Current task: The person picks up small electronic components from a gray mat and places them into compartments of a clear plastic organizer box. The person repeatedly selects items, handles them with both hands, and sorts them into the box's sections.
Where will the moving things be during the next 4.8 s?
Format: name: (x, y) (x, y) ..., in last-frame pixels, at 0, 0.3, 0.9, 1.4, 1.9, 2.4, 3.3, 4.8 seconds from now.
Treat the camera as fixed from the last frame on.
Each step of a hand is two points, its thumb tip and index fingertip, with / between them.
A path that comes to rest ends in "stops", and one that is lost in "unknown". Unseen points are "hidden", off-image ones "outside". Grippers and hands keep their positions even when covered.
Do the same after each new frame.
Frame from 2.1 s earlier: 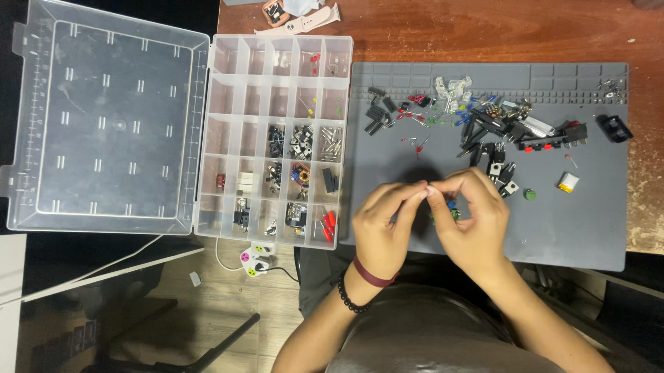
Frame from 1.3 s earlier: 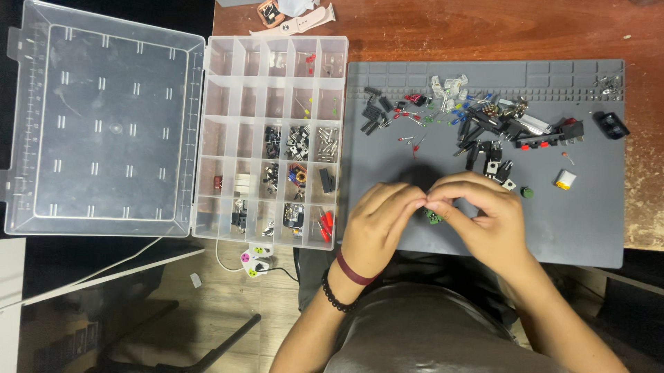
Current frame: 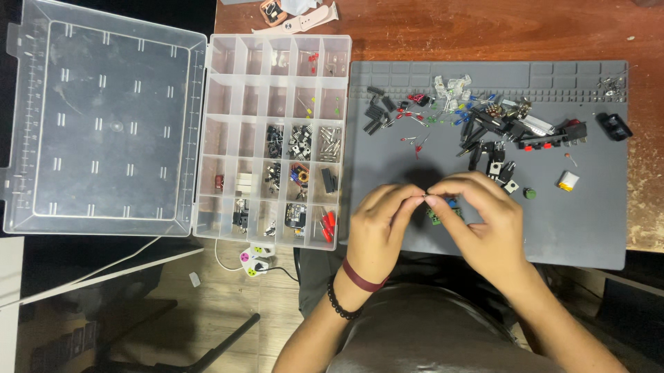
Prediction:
small red LED: (425, 195) (424, 198) (424, 197) (414, 196) (419, 207) (425, 197) (427, 199) (433, 199)
left hand: (419, 196)/(424, 192) (420, 196)/(422, 191) (421, 195)/(422, 190) (409, 195)/(411, 195) (417, 206)/(419, 206) (412, 205)/(425, 198) (421, 199)/(425, 194) (429, 201)/(433, 197)
right hand: (430, 197)/(430, 193) (430, 201)/(428, 201) (434, 196)/(426, 191) (427, 199)/(428, 190) (431, 206)/(422, 203) (429, 200)/(424, 208) (430, 202)/(432, 197) (436, 200)/(433, 197)

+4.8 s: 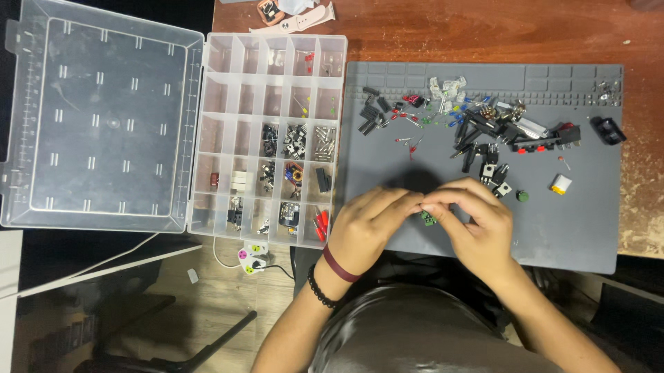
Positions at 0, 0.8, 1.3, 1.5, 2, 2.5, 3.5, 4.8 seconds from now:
small red LED: hidden hidden hidden hidden hidden (432, 192) (416, 202) (415, 201)
left hand: (418, 202)/(422, 198) (347, 111)/(345, 108) (328, 60)/(319, 50) (345, 91)/(350, 83) (368, 150)/(387, 149) (430, 200)/(426, 199) (408, 203)/(409, 197) (408, 199)/(413, 195)
right hand: (426, 201)/(423, 198) (457, 197)/(458, 193) (462, 216)/(459, 210) (463, 213)/(461, 208) (456, 216)/(454, 212) (439, 197)/(438, 189) (423, 201)/(415, 211) (421, 196)/(416, 201)

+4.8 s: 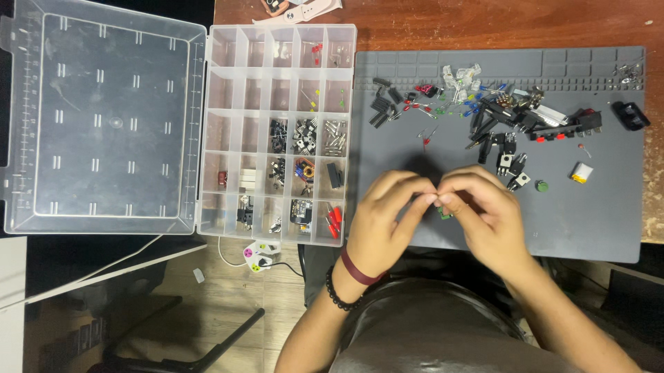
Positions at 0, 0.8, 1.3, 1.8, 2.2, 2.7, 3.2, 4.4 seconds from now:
left hand: (431, 194)/(436, 190) (421, 198)/(427, 194) (425, 206)/(428, 206) (429, 205)/(431, 202) (422, 205)/(428, 203) (341, 102)/(346, 97) (302, 53)/(309, 42) (374, 121)/(383, 129)
right hand: (442, 190)/(437, 196) (430, 201)/(431, 192) (436, 204)/(429, 203) (441, 203)/(437, 202) (444, 202)/(436, 201) (484, 214)/(479, 209) (497, 225)/(492, 220) (486, 225)/(483, 220)

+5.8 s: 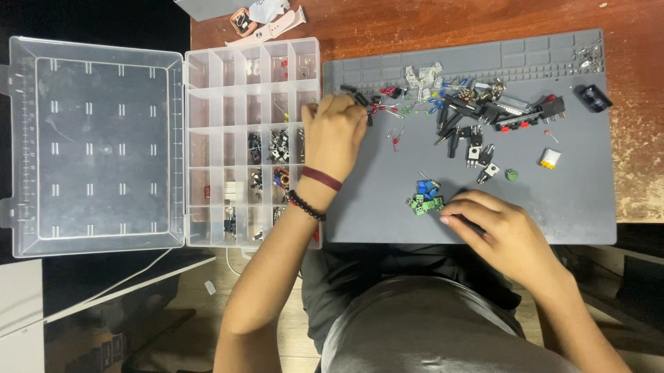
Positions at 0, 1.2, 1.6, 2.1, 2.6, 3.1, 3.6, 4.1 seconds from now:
small red LED: hidden (391, 145) (397, 165) (390, 171) (389, 167) (388, 172) (386, 176) (391, 173)
left hand: (360, 117)/(362, 124) (384, 163)/(389, 150) (396, 171)/(394, 163) (384, 173)/(391, 183) (376, 172)/(382, 165) (381, 173)/(385, 169) (380, 176)/(384, 176) (379, 175)/(387, 171)
right hand: (447, 222)/(444, 216) (422, 157)/(430, 139) (404, 163)/(398, 167) (399, 172)/(393, 176) (400, 169)/(391, 171) (393, 170)/(391, 166) (394, 175)/(389, 172) (399, 180)/(396, 180)

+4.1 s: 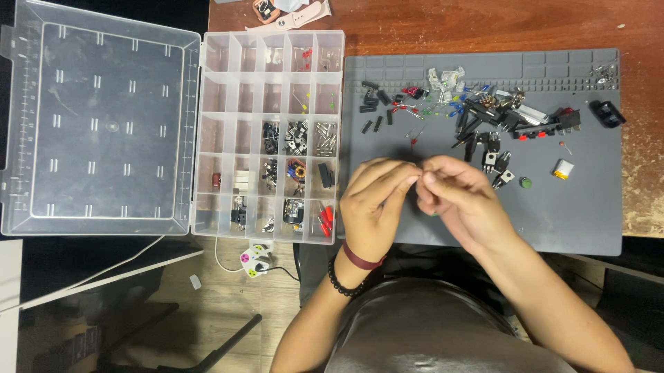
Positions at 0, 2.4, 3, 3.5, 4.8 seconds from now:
left hand: (411, 172)/(422, 169) (423, 102)/(430, 97) (426, 177)/(438, 176) (435, 157)/(436, 156) (413, 157)/(414, 150)
right hand: (425, 179)/(421, 180) (540, 299)/(520, 318) (494, 246)/(471, 238) (460, 180)/(458, 167) (418, 161)/(415, 151)

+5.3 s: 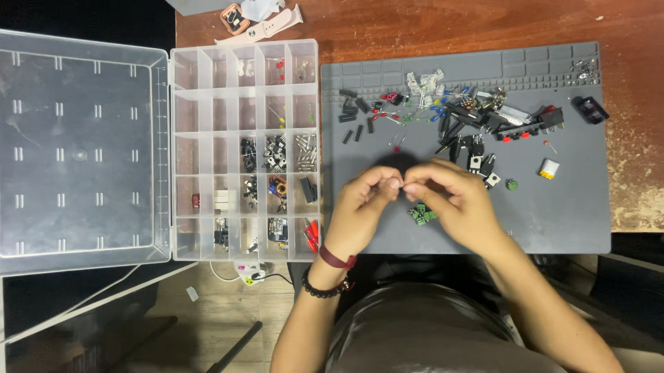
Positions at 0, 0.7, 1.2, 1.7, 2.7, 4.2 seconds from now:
small red LED: (402, 185) (409, 176) (416, 177) (407, 189) (407, 190) (424, 194)
left hand: (397, 181)/(405, 181) (407, 173)/(408, 178) (414, 184)/(415, 170) (402, 187)/(407, 183) (402, 191)/(401, 187) (418, 195)/(419, 189)
right hand: (407, 185)/(401, 184) (415, 179)/(414, 172) (420, 174)/(419, 171) (415, 189)/(409, 187) (411, 191)/(410, 187) (429, 193)/(424, 193)

